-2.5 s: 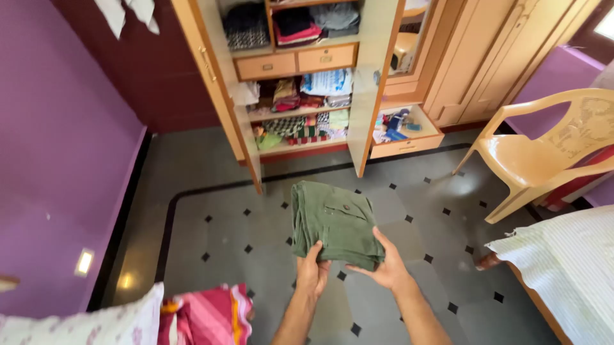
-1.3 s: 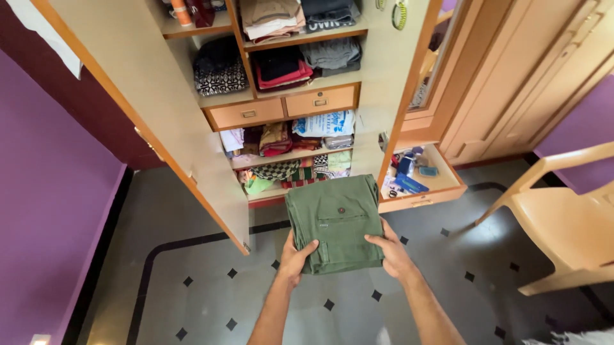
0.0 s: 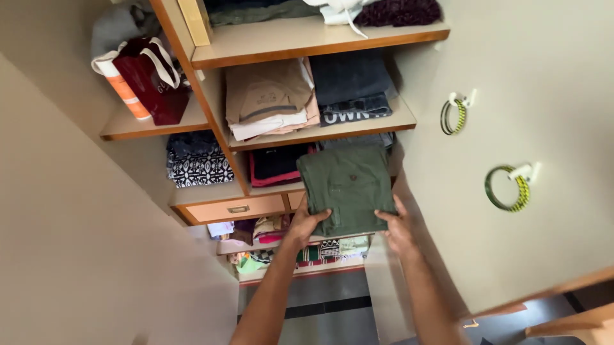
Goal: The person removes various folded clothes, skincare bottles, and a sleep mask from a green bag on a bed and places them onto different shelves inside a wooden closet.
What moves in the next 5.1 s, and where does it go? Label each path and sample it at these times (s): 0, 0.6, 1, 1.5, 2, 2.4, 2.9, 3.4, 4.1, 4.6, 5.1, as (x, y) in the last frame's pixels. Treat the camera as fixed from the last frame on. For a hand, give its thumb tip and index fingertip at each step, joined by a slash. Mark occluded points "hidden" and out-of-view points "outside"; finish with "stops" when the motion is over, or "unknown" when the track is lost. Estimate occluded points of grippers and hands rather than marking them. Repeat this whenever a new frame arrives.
folded olive green trousers: (347, 190) (353, 156) (357, 144) (362, 132) (362, 132) hidden hidden hidden hidden hidden hidden
left hand: (330, 211)/(317, 191) (333, 155)/(326, 146) (342, 133)/(338, 132) (338, 132)/(330, 131) (292, 188)/(291, 182) (194, 336)/(190, 332) outside unknown
right hand: (376, 213)/(384, 192) (374, 150)/(385, 136) (386, 140)/(390, 130) (377, 137)/(388, 129) (312, 179)/(309, 173) (206, 324)/(197, 318) outside outside unknown

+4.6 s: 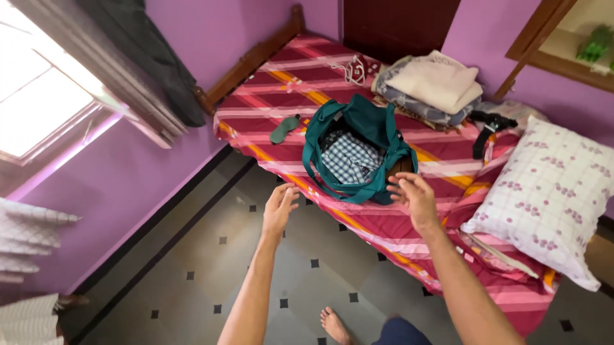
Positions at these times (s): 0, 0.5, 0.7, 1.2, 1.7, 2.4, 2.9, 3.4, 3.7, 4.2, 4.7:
teal green duffel bag: (358, 150) (358, 150) (358, 150) (358, 150) (358, 150) (358, 150) (358, 150) (362, 143) (364, 142) (363, 133) (358, 125)
left hand: (289, 190)/(293, 185) (315, 146)/(318, 147) (315, 136)/(317, 138) (334, 132)/(337, 134) (335, 125)/(338, 128) (333, 145)/(334, 146) (335, 146)/(333, 145) (327, 145)/(322, 140) (323, 145)/(319, 140) (328, 151)/(327, 145) (335, 154)/(326, 147)
right hand: (404, 182)/(399, 176) (399, 144)/(396, 142) (395, 141)/(392, 139) (391, 142)/(387, 141) (384, 142)/(384, 141) (359, 156)/(359, 155) (356, 159)/(358, 158) (363, 162)/(375, 166) (371, 169)/(382, 173) (360, 166)/(376, 169) (346, 167)/(356, 167)

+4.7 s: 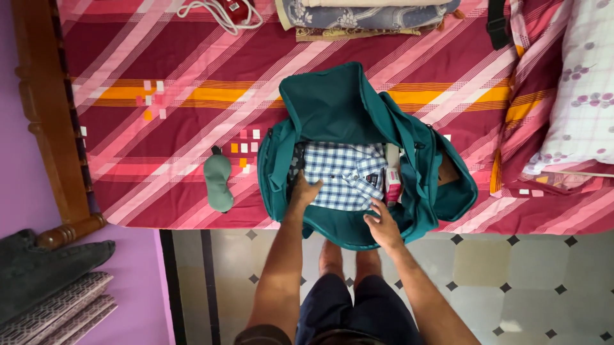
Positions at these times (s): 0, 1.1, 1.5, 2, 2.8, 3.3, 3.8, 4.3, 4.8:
blue and white checked shirt: (343, 175) (353, 187) (350, 216) (369, 240) (475, 241) (599, 317) outside outside outside
left hand: (322, 181)/(298, 169) (337, 195)/(320, 175) (360, 234)/(344, 198) (322, 258)/(325, 217) (418, 251)/(429, 229) (603, 337)/(608, 292) outside outside outside
right hand: (366, 216)/(373, 198) (379, 214)/(377, 202) (405, 211)/(397, 202) (462, 230)/(409, 212) (563, 298)/(532, 268) outside outside outside outside

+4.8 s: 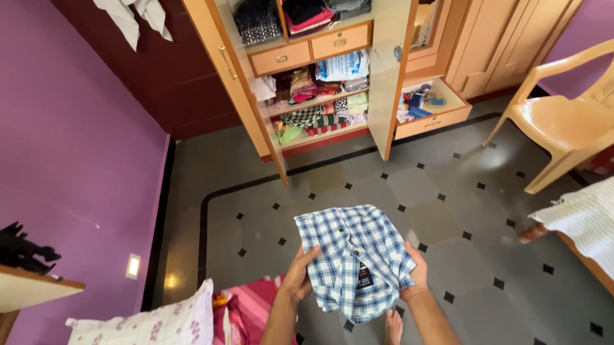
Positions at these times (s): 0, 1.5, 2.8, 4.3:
blue and white checked shirt: (353, 261) (333, 12) outside outside
left hand: (318, 247)/(320, 234) (313, 76)/(328, 78) outside outside
right hand: (407, 242)/(386, 239) (334, 24)/(312, 29) outside outside

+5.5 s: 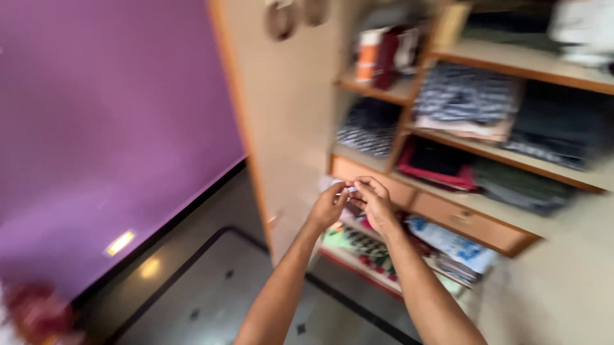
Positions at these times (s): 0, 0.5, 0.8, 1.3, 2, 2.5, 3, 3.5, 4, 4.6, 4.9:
left hand: (348, 191)/(348, 186) outside outside outside outside outside outside outside outside outside outside
right hand: (359, 184)/(357, 182) outside outside outside outside outside outside outside outside outside outside

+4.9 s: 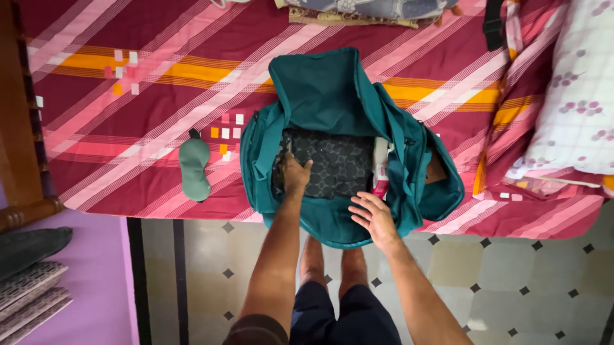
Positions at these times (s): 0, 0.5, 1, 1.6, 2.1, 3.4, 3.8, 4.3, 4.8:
black patterned shirt: (330, 165) (335, 169) (316, 190) (358, 213) (354, 208) (388, 191) (374, 206) (368, 218) (401, 238)
left hand: (311, 162)/(289, 151) (319, 167)/(306, 155) (322, 193)/(308, 178) (318, 221)/(315, 203) (319, 227)/(301, 184) (338, 219)/(312, 172) (257, 211)/(311, 193) (299, 207)/(326, 212) (360, 258)/(370, 236)
right hand: (365, 200)/(360, 194) (373, 205)/(366, 197) (386, 209)/(377, 198) (431, 209)/(394, 200) (412, 201)/(396, 193) (429, 205)/(424, 183) (423, 217)/(426, 189) (425, 221)/(420, 197) (511, 235)/(444, 211)

